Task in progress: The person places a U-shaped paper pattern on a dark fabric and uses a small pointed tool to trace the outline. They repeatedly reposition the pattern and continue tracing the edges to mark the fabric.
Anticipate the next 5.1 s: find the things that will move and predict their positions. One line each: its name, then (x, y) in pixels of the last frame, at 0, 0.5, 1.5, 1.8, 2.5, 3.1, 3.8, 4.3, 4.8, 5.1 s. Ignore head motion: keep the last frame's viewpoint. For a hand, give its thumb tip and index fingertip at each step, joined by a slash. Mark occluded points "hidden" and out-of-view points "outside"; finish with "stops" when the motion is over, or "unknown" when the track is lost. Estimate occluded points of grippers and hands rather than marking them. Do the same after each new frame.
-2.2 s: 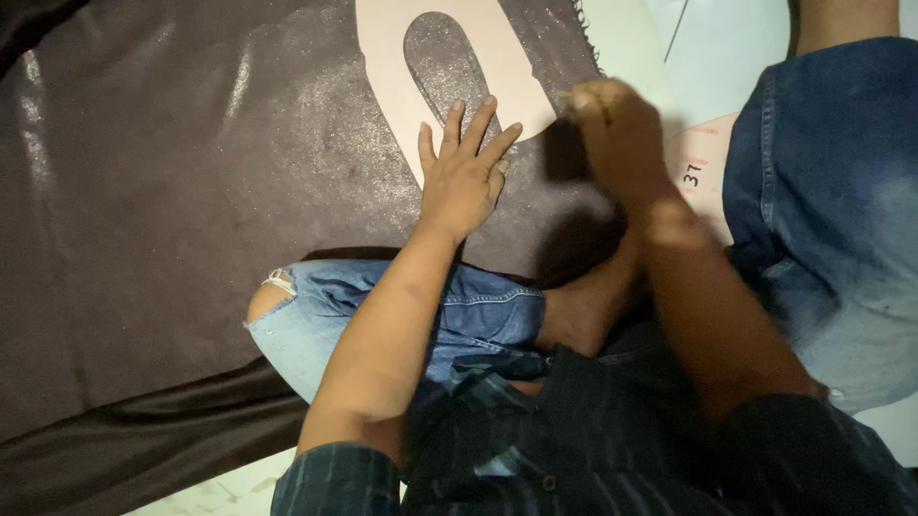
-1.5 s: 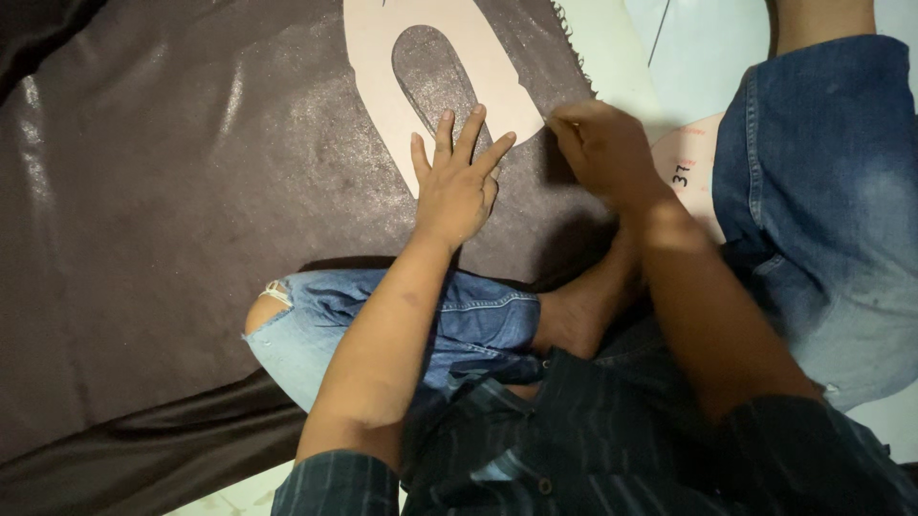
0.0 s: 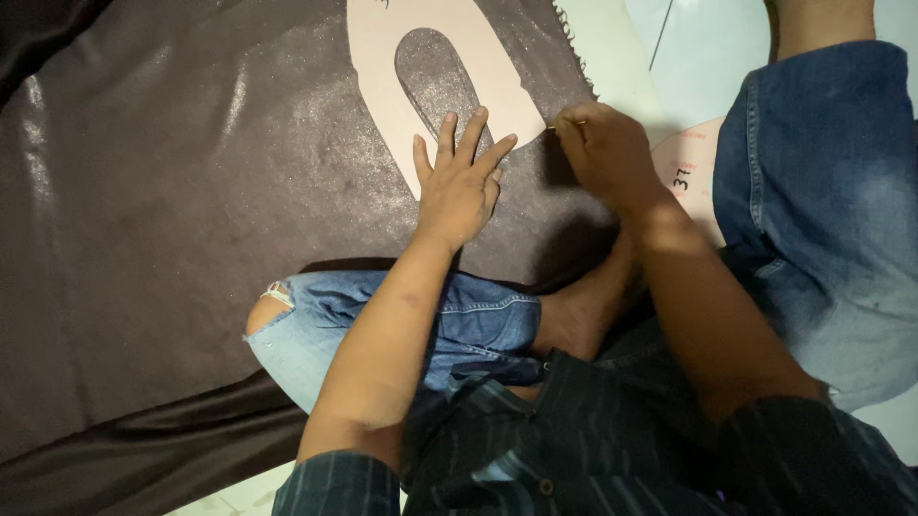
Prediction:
pink U-shaped paper pattern marked 38: (380, 75) (380, 75) (364, 73) (278, 80) (440, 75) (589, 71) (566, 68) (474, 132) (440, 179) (418, 210)
small pointed tracing tool: (559, 125) (536, 91) (522, 147) (519, 148) hidden hidden (617, 99) (529, 130) (461, 154) (451, 142)
left hand: (493, 177)/(513, 139) (491, 178)/(512, 138) (382, 135)/(360, 131) (321, 150)/(311, 134) (376, 177)/(380, 160) (491, 265)/(456, 258) (431, 305)/(409, 308) (328, 266)/(328, 264) (360, 254)/(329, 218) (340, 251)/(323, 230)
right hand: (559, 123)/(561, 126) (539, 96)/(543, 93) (522, 162)/(522, 174) (528, 150)/(525, 153) (599, 131)/(568, 113) (629, 39)/(650, 18) (598, 60)/(613, 18) (491, 127)/(492, 101) (451, 171)/(458, 148) (441, 171)/(443, 144)

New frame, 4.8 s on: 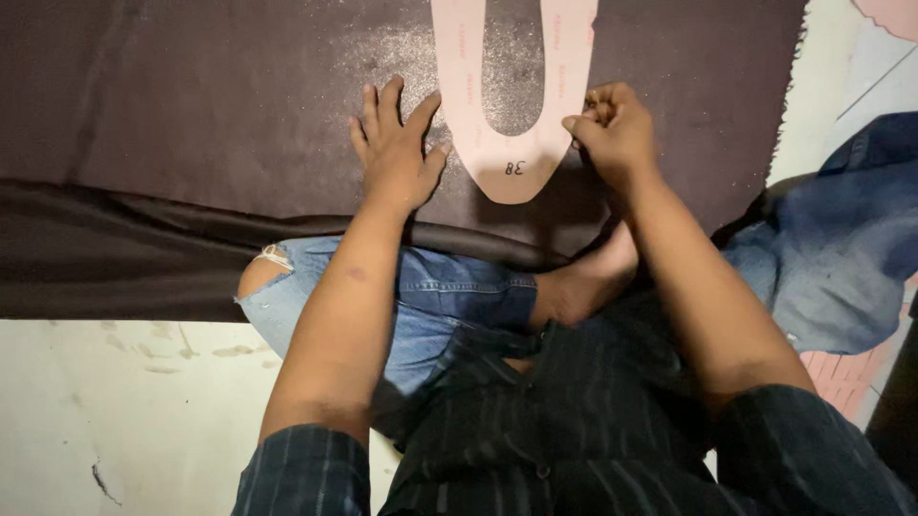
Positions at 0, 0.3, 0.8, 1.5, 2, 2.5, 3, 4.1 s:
pink U-shaped paper pattern marked 38: (552, 122) (511, 141) (483, 149) (486, 151) (487, 150) (491, 151) (496, 151) (488, 148)
small pointed tracing tool: (588, 109) (582, 93) (569, 101) (576, 127) (577, 126) (583, 129) (588, 132) (577, 128)
left hand: (446, 150)/(438, 98) (421, 137)/(415, 108) (433, 131)/(419, 105) (437, 127)/(418, 95) (438, 126)/(418, 94) (434, 129)/(421, 93) (434, 125)/(424, 89) (426, 125)/(415, 90)
right hand: (570, 120)/(586, 102) (556, 115)/(572, 91) (551, 116)/(554, 101) (564, 143)/(563, 110) (569, 145)/(563, 108) (572, 149)/(565, 108) (572, 151)/(568, 106) (561, 149)/(558, 106)

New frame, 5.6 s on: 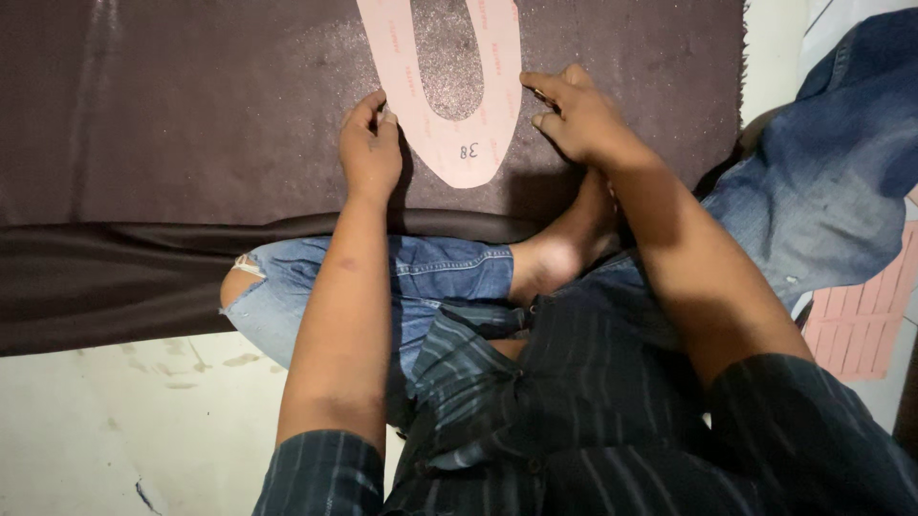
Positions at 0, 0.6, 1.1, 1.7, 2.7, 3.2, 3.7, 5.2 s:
pink U-shaped paper pattern marked 38: (460, 135) (469, 131) (487, 127) (492, 130) (479, 132) (500, 118) (452, 83) (452, 58)
small pointed tracing tool: (545, 97) (550, 96) (569, 91) (580, 88) (560, 101) (572, 81) (445, 142) (425, 111)
left hand: (389, 116)/(384, 97) (393, 110)/(390, 87) (408, 128)/(388, 76) (443, 148)/(399, 64) (436, 151)/(390, 65) (488, 154)/(464, 123) (540, 181)/(538, 177) (536, 158)/(524, 152)
right hand: (538, 121)/(525, 78) (542, 123)/(533, 76) (560, 115)/(552, 70) (569, 108)/(566, 75) (550, 117)/(541, 78) (555, 86)/(555, 72) (449, 143)/(451, 143) (428, 110)/(427, 105)

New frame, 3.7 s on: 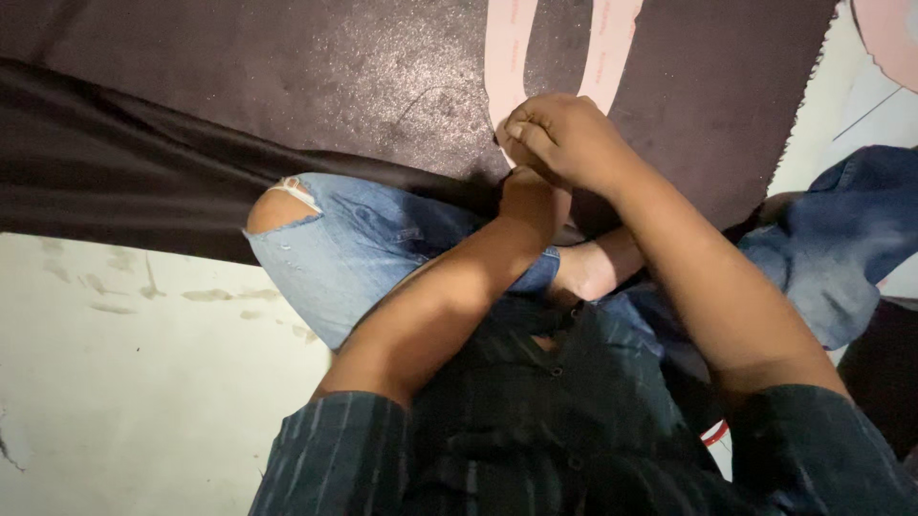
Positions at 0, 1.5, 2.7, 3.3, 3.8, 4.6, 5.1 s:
pink U-shaped paper pattern marked 38: (505, 72) (512, 47) (519, 31) (520, 9) (517, 47) (525, 131) (523, 129)
small pointed tracing tool: (509, 126) (499, 88) (497, 81) (502, 46) (589, 17) (607, 119) (606, 117)
left hand: (556, 194)/(553, 191) (559, 172)/(547, 162) (563, 137)/(518, 94) (573, 148)/(508, 80) (550, 125)/(514, 80) (477, 91)/(467, 27) (473, 89)/(466, 23)
right hand: (516, 128)/(512, 129) (504, 88)/(502, 83) (504, 87)/(508, 81) (512, 57)/(516, 57) (594, 24)/(590, 22) (578, 141)/(598, 94) (575, 139)/(595, 93)

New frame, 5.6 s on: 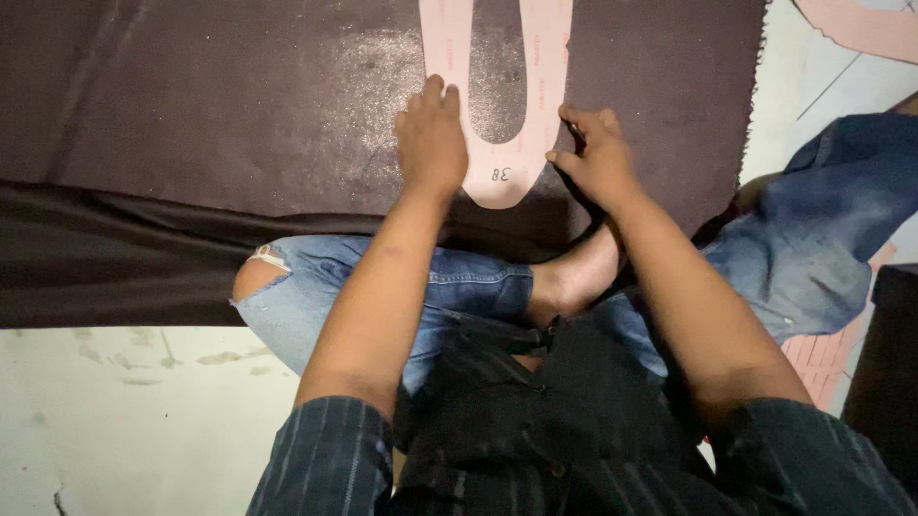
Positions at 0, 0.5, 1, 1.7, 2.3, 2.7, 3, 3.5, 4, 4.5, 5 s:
pink U-shaped paper pattern marked 38: (499, 156) (529, 169) (545, 163) (546, 164) (546, 165) (547, 167) (546, 165) (543, 164) (542, 168) (542, 167) (533, 165)
small pointed tracing tool: (575, 132) (498, 66) (449, 70) (447, 31) (443, 3) (444, 2) outside outside outside outside outside
left hand: (450, 123)/(451, 87) (494, 140)/(460, 102) (508, 151)/(484, 117) (509, 149)/(492, 125) (510, 160)/(493, 135) (509, 148)/(489, 123) (507, 156)/(489, 130) (509, 154)/(490, 122) (507, 152)/(489, 120) (505, 152)/(486, 125) (516, 141)/(486, 98)
right hand: (551, 158)/(564, 110) (502, 50)/(498, 52) (456, 59)/(460, 63) (458, 27)/(462, 27) outside/(458, 5) outside outside outside (477, 2)/(474, 0) outside outside

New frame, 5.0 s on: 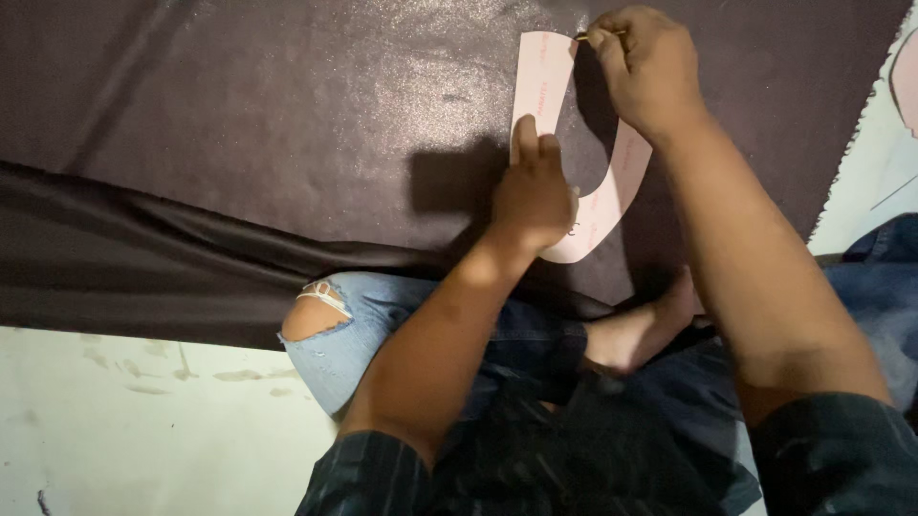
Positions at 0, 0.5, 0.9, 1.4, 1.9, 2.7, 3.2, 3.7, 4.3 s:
pink U-shaped paper pattern marked 38: (588, 211) (573, 211) (573, 212) (571, 211) (571, 212) (553, 214) (553, 197) (531, 163) (539, 149)
small pointed tracing tool: (590, 36) (570, 90) (585, 49) (571, 95) (591, 44) (556, 166) (578, 185) (570, 185) hidden
left hand: (575, 182)/(552, 133) (552, 143)/(545, 127) (549, 134)/(546, 134) (546, 132)/(542, 127) (548, 138)/(540, 130) (540, 130)/(536, 126) (532, 135)/(526, 119) (484, 140)/(474, 145) (498, 190)/(481, 179)
right hand: (602, 36)/(608, 33) (580, 94)/(574, 90) (596, 54)/(594, 53) (581, 83)/(583, 83) (608, 46)/(605, 41) (566, 174)/(559, 163) (591, 189)/(584, 191) (570, 176)/(562, 196) (544, 200)/(550, 191)

